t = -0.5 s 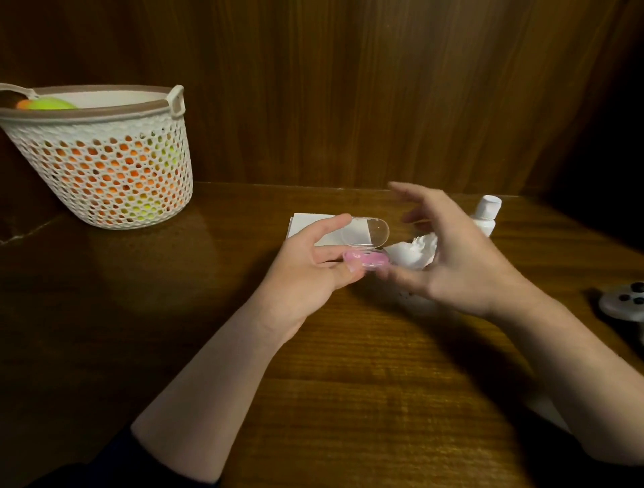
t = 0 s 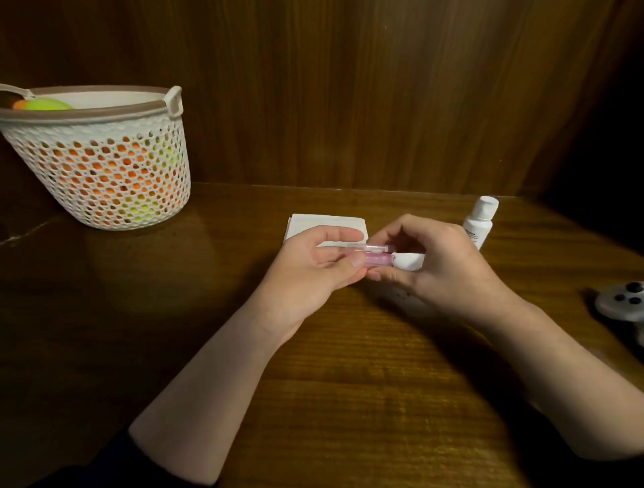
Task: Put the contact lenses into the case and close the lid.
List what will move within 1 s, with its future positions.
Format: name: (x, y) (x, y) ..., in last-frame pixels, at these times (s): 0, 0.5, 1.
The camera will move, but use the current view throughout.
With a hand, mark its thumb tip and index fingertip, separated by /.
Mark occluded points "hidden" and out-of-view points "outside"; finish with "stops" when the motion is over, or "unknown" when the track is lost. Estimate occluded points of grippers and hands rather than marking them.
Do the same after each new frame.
left hand: (362, 262)/(361, 238) (362, 261)/(364, 246) (355, 276)/(349, 244)
right hand: (369, 276)/(374, 245) (368, 276)/(375, 257) (358, 288)/(357, 246)

